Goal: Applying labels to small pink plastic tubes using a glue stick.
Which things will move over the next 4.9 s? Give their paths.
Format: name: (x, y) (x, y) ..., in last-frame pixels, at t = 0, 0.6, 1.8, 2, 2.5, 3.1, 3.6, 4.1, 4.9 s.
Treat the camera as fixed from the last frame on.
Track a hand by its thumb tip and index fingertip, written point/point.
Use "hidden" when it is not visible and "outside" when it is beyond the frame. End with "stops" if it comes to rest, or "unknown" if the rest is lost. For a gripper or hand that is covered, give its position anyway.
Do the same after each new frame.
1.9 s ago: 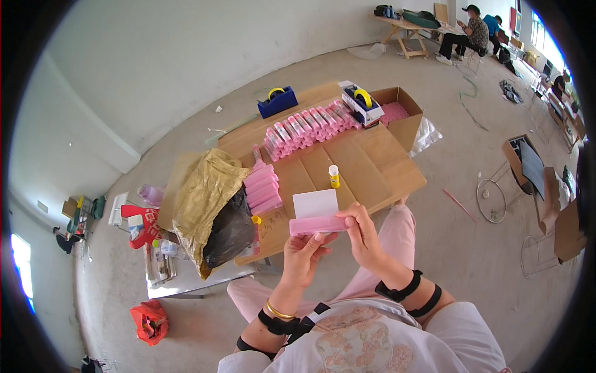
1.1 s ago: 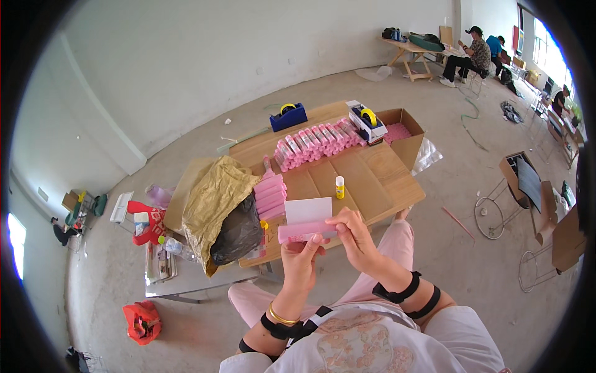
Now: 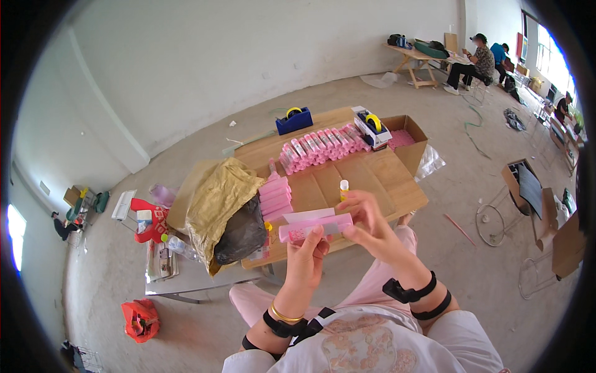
pink tube with paper label: (316, 228) (324, 239) (328, 242) (329, 242) (328, 243) (327, 244) (326, 244) (327, 242) (328, 249)
left hand: (316, 225)/(314, 223) (315, 241)/(312, 232) (316, 243)/(316, 240) (316, 244)/(317, 240) (319, 243)/(318, 241) (316, 244)/(315, 241) (316, 244)/(317, 240) (318, 242)/(317, 240) (325, 253)/(325, 247)
right hand: (350, 222)/(350, 200) (337, 240)/(338, 230) (340, 236)/(339, 234) (341, 235)/(340, 233) (340, 237)/(338, 235) (340, 240)/(333, 234) (340, 238)/(333, 233) (337, 235)/(334, 232) (345, 240)/(338, 239)

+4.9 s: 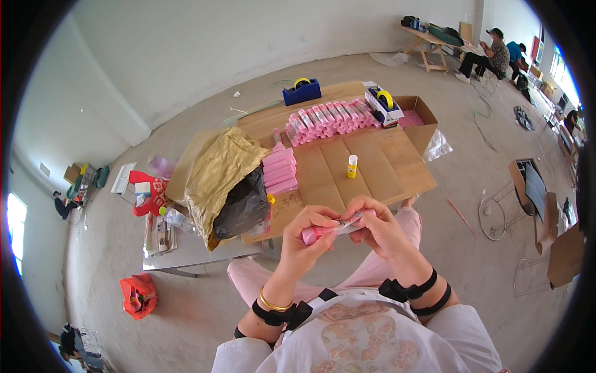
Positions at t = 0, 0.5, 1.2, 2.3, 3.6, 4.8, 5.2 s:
pink tube with paper label: (337, 228) (331, 225) (329, 227) (328, 230) (327, 227) (322, 220) (318, 206)
left hand: (334, 232)/(334, 225) (327, 232)/(326, 227) (323, 234)/(321, 231) (320, 235)/(311, 232) (319, 228)/(315, 219) (303, 215)/(297, 209) (304, 200)/(317, 199)
right hand: (356, 219)/(349, 217) (349, 224)/(341, 215) (345, 230)/(337, 219) (345, 231)/(333, 221) (342, 237)/(335, 217) (332, 234)/(339, 218) (329, 222)/(337, 208)

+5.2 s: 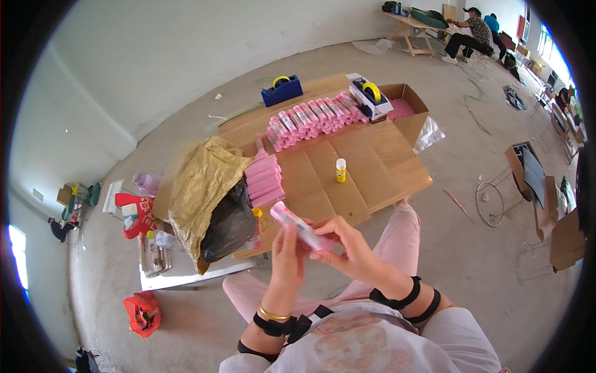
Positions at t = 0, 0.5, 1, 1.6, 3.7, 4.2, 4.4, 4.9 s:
pink tube with paper label: (304, 229) (298, 221) (296, 222) (305, 250) (312, 251) (305, 246) (307, 245) (314, 246)
yellow and white glue stick: (341, 171) (342, 173) (339, 203) (337, 237) (361, 201) (366, 195) (360, 199) (344, 223)
left hand: (288, 223)/(303, 219) (286, 207)/(316, 206) (281, 208)/(310, 202) (291, 236)/(314, 239) (295, 235)/(321, 239) (288, 231)/(318, 219) (291, 233)/(315, 217) (325, 249)/(313, 227)
right hand: (317, 247)/(325, 231) (339, 183)/(347, 169) (325, 217)/(326, 197) (317, 244)/(318, 225) (332, 221)/(333, 200) (344, 212)/(346, 195) (345, 224)/(343, 210) (324, 243)/(322, 227)

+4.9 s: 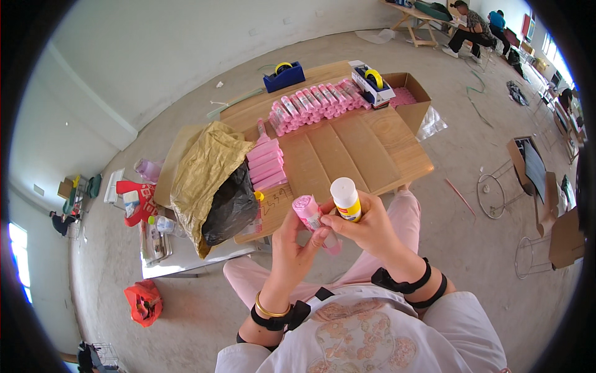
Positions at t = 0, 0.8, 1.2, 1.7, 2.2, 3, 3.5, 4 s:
pink tube with paper label: (317, 224) (315, 222) (318, 224) (318, 222) (317, 224) (298, 232) (297, 233) (292, 226)
yellow and white glue stick: (346, 200) (343, 208) (347, 203) (350, 195) (351, 198) (348, 226) (339, 226) (348, 215)
left hand: (327, 227)/(316, 205) (328, 229)/(312, 214) (328, 228)/(318, 212) (324, 227)/(313, 209) (323, 227)/(313, 208) (313, 231)/(302, 217) (310, 229)/(299, 216) (305, 230)/(285, 207)
right hand: (326, 220)/(325, 205) (332, 224)/(337, 214) (332, 218)/(333, 207) (334, 215)/(334, 211) (334, 216)/(333, 213) (352, 241)/(358, 214) (346, 242)/(350, 215) (355, 230)/(359, 202)

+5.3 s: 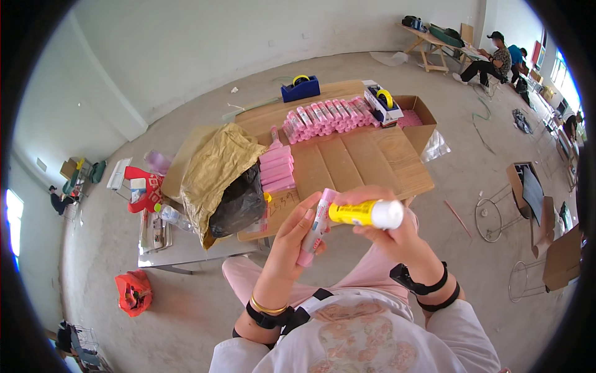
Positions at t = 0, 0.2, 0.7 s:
yellow and white glue stick: (365, 214) (359, 198) (357, 230)
left hand: (310, 211)/(319, 196) (314, 215)/(323, 198) (299, 206)/(307, 184)
right hand: (356, 216)/(355, 192) (354, 208)/(349, 189) (341, 245)/(349, 214)

